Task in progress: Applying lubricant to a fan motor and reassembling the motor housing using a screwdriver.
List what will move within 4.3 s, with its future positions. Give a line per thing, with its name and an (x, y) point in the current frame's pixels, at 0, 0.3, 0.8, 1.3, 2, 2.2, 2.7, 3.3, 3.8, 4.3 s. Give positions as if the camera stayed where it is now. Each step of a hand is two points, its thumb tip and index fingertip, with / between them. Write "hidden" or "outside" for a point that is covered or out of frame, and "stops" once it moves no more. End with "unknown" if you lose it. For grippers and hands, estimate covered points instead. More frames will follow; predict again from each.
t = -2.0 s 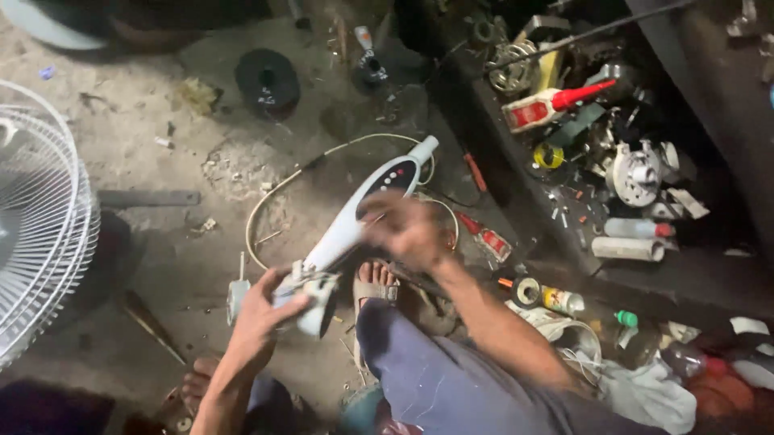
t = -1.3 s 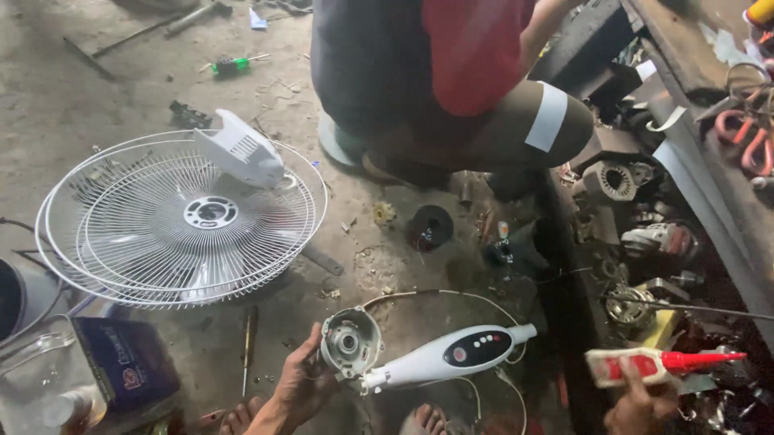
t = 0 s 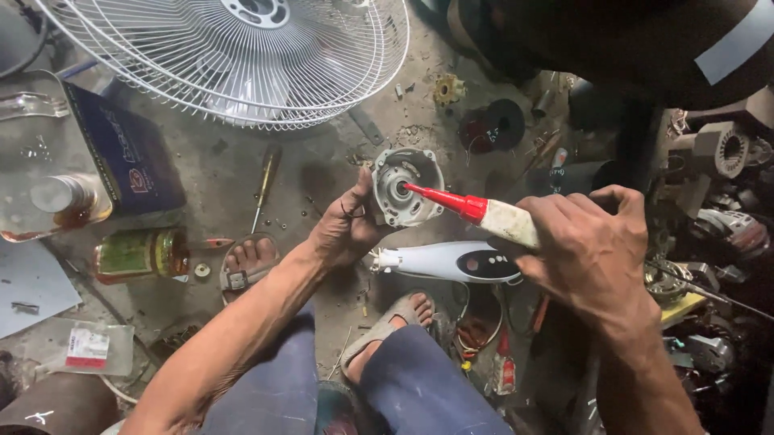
white oil bottle with red nozzle: (502, 219) (504, 219) (509, 220) (506, 227) (509, 226) (503, 224) (442, 247) (398, 240) (398, 242) (534, 285)
cup-shaped metal motor end housing: (406, 187) (409, 188) (407, 188) (407, 187) (408, 191) (408, 194) (337, 154) (341, 163) (349, 168) (353, 184)
left hand: (364, 173)/(401, 170) (366, 175)/(402, 176) (365, 174)/(402, 173) (363, 174)/(398, 176) (365, 178)/(399, 180) (366, 178)/(398, 181) (284, 154)/(327, 133) (289, 156)/(335, 140) (297, 159)/(341, 143) (328, 182)/(343, 162)
right hand: (517, 242)/(523, 207) (516, 242)/(524, 207) (528, 246)/(532, 203) (516, 252)/(530, 211) (528, 247)/(534, 212) (513, 247)/(525, 210) (456, 271)/(451, 239) (418, 234)/(411, 222) (415, 228)/(411, 224) (536, 305)/(543, 284)

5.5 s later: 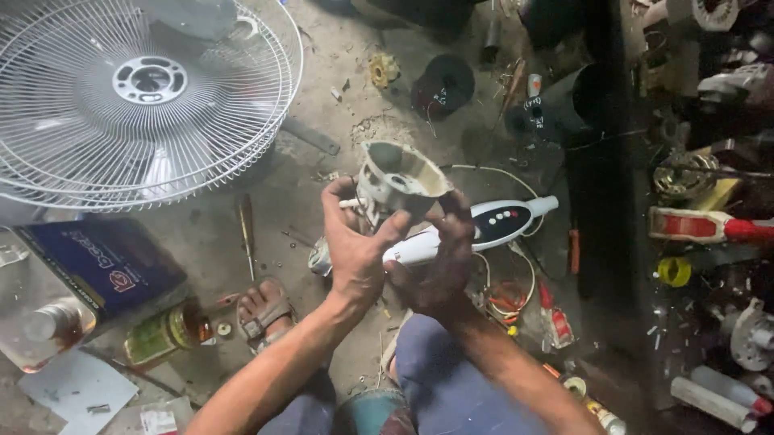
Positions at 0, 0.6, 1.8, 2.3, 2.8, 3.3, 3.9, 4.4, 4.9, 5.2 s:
cup-shaped metal motor end housing: (399, 187) (472, 151) (435, 266) (425, 202) (413, 182) (414, 177) (414, 177) (414, 177) (419, 179) (416, 198)
fan motor with copper coils and shaft: (321, 257) (321, 257) (316, 203) (343, 224) (343, 212) (337, 212) (331, 208) (311, 204) (332, 216) (344, 218)
white fan column with control panel: (479, 227) (479, 227) (479, 227) (479, 227) (479, 227) (463, 213) (448, 204) (421, 208) stops
left hand: (415, 222)/(363, 179) outside/(267, 428) (333, 228)/(315, 186) (355, 225)/(344, 210) (336, 197)/(343, 202) (316, 196)/(340, 199) (306, 191)/(325, 190) (290, 189)/(318, 201) (338, 207)/(331, 206) (362, 220)/(340, 209)
right hand: (389, 260)/(449, 206) (523, 192)/(483, 146) (450, 290)/(428, 231) (444, 233)/(432, 176) (424, 200)/(409, 164) (372, 212)/(368, 209) (362, 218)/(363, 217) (355, 258)/(363, 241) (423, 184)/(439, 160) (446, 188)/(439, 186)

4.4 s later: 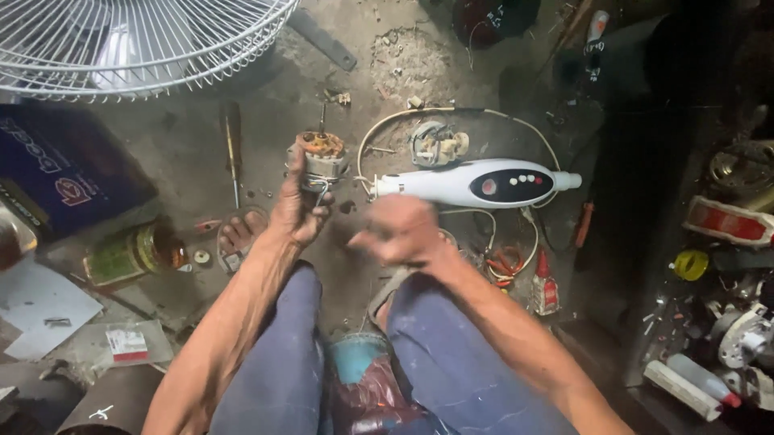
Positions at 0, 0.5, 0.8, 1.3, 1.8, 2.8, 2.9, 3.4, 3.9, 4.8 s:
cup-shaped metal motor end housing: (438, 144) (438, 145) (431, 165) (419, 174) (410, 177) (383, 199) (380, 198) (374, 200) (367, 202) (363, 188)
fan motor with copper coils and shaft: (319, 161) (339, 178) (353, 181) (352, 183) (351, 184) (348, 203) (345, 202) (342, 203) (342, 203) (336, 195)
left hand: (297, 142)/(324, 157) (350, 168)/(339, 164) (376, 187)/(348, 168) (378, 191)/(348, 171) (381, 199)/(348, 173) (332, 181)/(342, 182) (330, 183)/(340, 182) (325, 183)/(341, 185) (327, 184)/(339, 180) (349, 194)/(332, 185)
right hand: (362, 227)/(372, 209) (441, 151)/(462, 126) (464, 158)/(457, 155) (450, 160)/(438, 153) (431, 175)/(414, 139) (383, 180)/(387, 173) (380, 181)/(385, 174) (368, 188)/(376, 178) (373, 185)/(372, 177) (422, 153)/(398, 121)

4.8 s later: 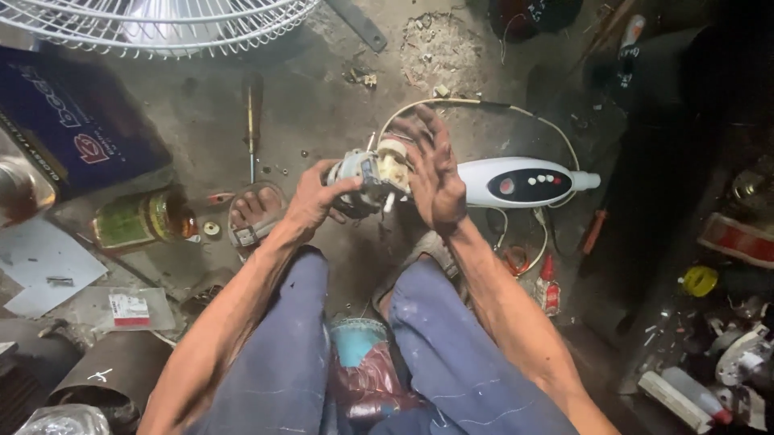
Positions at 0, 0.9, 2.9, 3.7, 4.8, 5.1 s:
cup-shaped metal motor end housing: (380, 173) (378, 144) (371, 145) stops
fan motor with copper coils and shaft: (351, 179) (358, 133) (349, 134) stops
left hand: (365, 179)/(345, 168) (385, 163)/(340, 111) (71, 360)/(151, 305) (162, 404)/(243, 341) (253, 229)/(247, 211) (255, 232)/(252, 212)
right hand: (447, 141)/(422, 105) (448, 235)/(427, 173) outside (562, 405)/(573, 400) (457, 255)/(459, 244) (421, 232)/(419, 219)

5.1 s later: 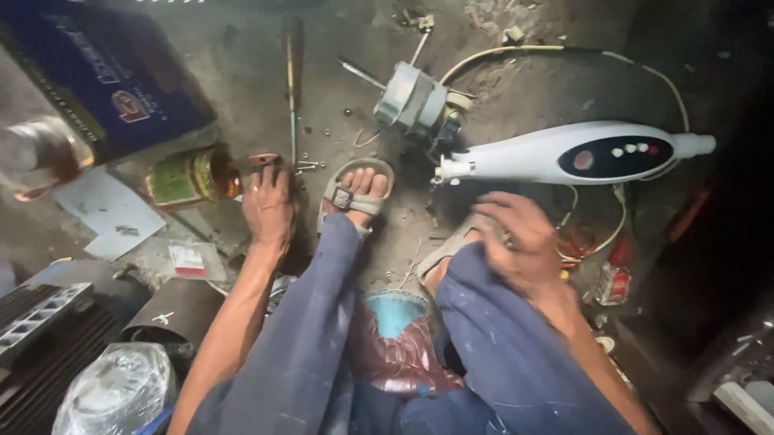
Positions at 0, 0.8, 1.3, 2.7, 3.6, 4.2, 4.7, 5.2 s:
cup-shaped metal motor end housing: (431, 108) (431, 108) (431, 108) (424, 98) (415, 96) stops
fan motor with copper coils and shaft: (403, 95) (403, 95) (403, 95) (397, 84) (386, 85) stops
yellow-handled screwdriver: hidden hidden hidden hidden hidden (599, 291) (544, 230) (493, 174)
left hand: (292, 202)/(289, 181) (365, 179)/(364, 164) (362, 177)/(364, 170) (420, 128)/(388, 66) (292, 148)/(272, 117) (272, 183)/(272, 167) (307, 154)/(309, 124) (324, 100)/(329, 96)
right hand: (475, 228)/(473, 213) (410, 164)/(413, 167) (417, 172)/(418, 172) (432, 126)/(432, 114) (552, 277)/(559, 267) (612, 326)/(634, 317) (568, 269)/(581, 240) (526, 203)/(536, 188)

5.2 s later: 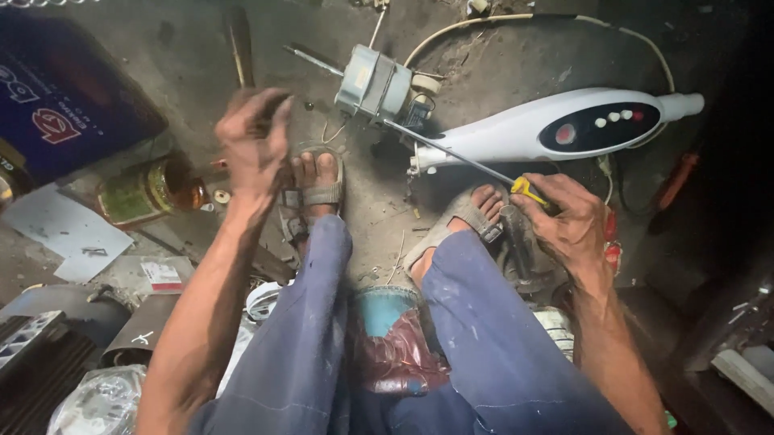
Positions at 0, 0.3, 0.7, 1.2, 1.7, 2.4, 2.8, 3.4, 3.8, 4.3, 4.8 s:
yellow-handled screwdriver: (478, 167) (468, 161) (467, 159) (461, 164) (459, 163) (461, 154) (456, 142) (454, 143) (450, 142) stops
left hand: (291, 104)/(296, 99) (346, 102)/(343, 92) (350, 104)/(346, 96) (352, 97)/(347, 96) (349, 100)/(348, 96) (351, 99)/(348, 97) (351, 103)/(349, 98) (353, 106)/(362, 97) stops
right hand: (514, 195)/(523, 178) (510, 194)/(519, 168) (507, 195)/(517, 168) (495, 199)/(505, 181) (487, 199)/(502, 176) (493, 191)/(515, 170) (480, 158)/(494, 154) (475, 156)/(484, 160) (464, 158)/(472, 164) (449, 157)/(462, 141) (442, 151)/(453, 138)

